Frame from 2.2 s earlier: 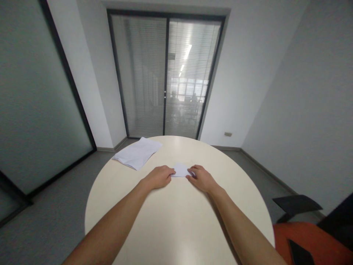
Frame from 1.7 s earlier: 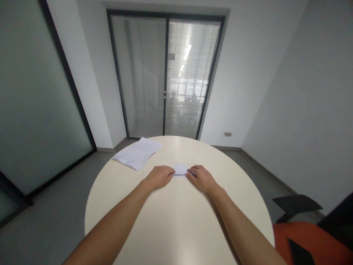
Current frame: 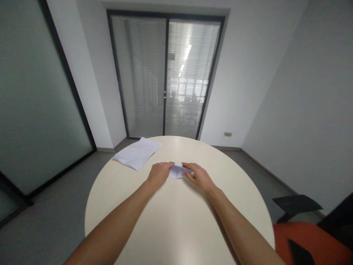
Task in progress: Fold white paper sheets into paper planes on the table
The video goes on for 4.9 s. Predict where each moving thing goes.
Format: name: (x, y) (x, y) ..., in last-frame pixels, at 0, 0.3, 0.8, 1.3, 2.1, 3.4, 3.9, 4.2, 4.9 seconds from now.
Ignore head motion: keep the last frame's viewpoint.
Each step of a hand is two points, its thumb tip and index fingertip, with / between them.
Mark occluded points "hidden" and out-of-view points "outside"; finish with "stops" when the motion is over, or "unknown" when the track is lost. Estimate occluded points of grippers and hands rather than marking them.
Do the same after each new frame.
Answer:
left hand: (170, 168)/(174, 165) (170, 164)/(174, 162) (170, 162)/(171, 160) (170, 160)/(171, 161) (172, 163)/(173, 161) (171, 161)/(170, 160) (176, 169)/(180, 169) (173, 174)/(177, 174) (177, 183)/(180, 176)
right hand: (185, 172)/(182, 165) (186, 171)/(183, 161) (186, 169)/(183, 161) (186, 170)/(181, 164) (181, 178)/(185, 158) (188, 168)/(186, 164) (185, 170)/(182, 170) (182, 177)/(178, 177) (185, 178)/(180, 177)

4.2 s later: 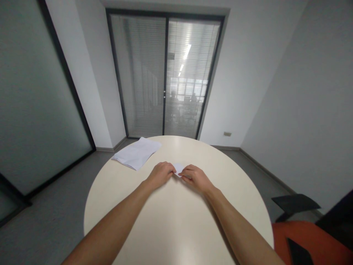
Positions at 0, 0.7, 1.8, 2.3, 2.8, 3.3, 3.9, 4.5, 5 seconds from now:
folded white paper sheet: (178, 169) (179, 175) (181, 178) stops
left hand: (172, 173)/(177, 174) (177, 183)/(179, 176) (178, 185)/(183, 175) (181, 183)/(183, 178) (179, 183)/(181, 174) (179, 186)/(181, 175) (178, 183)/(180, 173) unknown
right hand: (181, 177)/(178, 176) (184, 178)/(179, 176) (184, 178)/(182, 168) (187, 176)/(182, 170) (186, 178)/(183, 169) (183, 179)/(180, 169) (183, 180)/(182, 169) (191, 177)/(191, 168) (190, 178)/(182, 177)

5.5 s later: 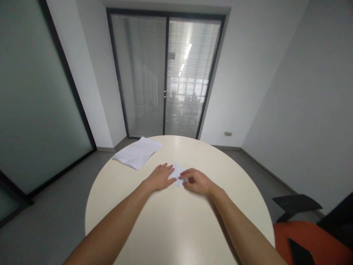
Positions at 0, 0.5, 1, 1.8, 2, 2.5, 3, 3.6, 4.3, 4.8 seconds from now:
left hand: (176, 179)/(176, 170) (176, 179)/(176, 171) (175, 179)/(177, 176) (176, 177)/(175, 179) (176, 176)/(174, 179) (174, 174)/(175, 176) (173, 172)/(176, 167) (173, 172)/(175, 169) (173, 174)/(177, 168) (177, 178)/(179, 172)
right hand: (186, 183)/(178, 179) (183, 183)/(180, 181) (184, 177)/(182, 179) (186, 175)/(184, 177) (186, 174)/(184, 175) (185, 172)/(183, 172) (187, 173)/(182, 168) (187, 173)/(182, 167) (187, 174)/(182, 170) (184, 178)/(180, 176)

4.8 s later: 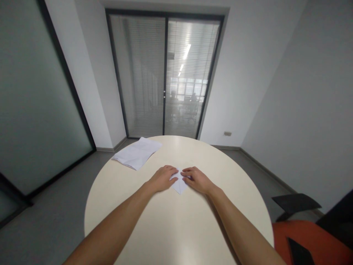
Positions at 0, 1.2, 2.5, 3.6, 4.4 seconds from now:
right hand: (184, 178)/(180, 176) (180, 183)/(177, 171) (189, 180)/(176, 179) (191, 175)/(189, 175) (188, 172)/(186, 171)

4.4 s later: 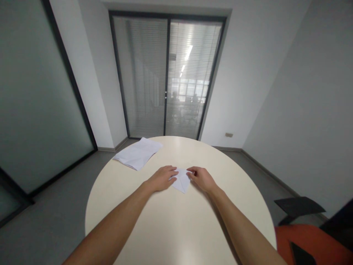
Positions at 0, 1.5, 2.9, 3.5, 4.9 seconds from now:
folded white paper sheet: (182, 180) (182, 168) (182, 174) stops
left hand: (176, 178)/(179, 174) (173, 162)/(175, 163) (177, 176)/(177, 177) (176, 176)/(175, 179) (174, 177)/(180, 172)
right hand: (188, 173)/(187, 172) (188, 168)/(186, 165) (184, 180)/(187, 185) (185, 179)/(189, 184) (187, 176)/(180, 173)

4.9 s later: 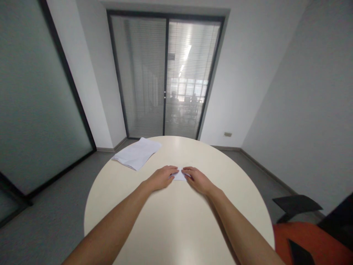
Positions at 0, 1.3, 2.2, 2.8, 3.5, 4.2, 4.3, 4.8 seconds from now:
left hand: (173, 177)/(180, 172) (176, 179)/(179, 177) (175, 178)/(178, 177) (172, 176)/(173, 176) stops
right hand: (186, 176)/(180, 173) (184, 178)/(179, 176) (184, 181)/(180, 178) (188, 178)/(184, 176) (183, 178)/(178, 177) (189, 179)/(185, 182) (190, 179)/(185, 181) (193, 179)/(188, 182)

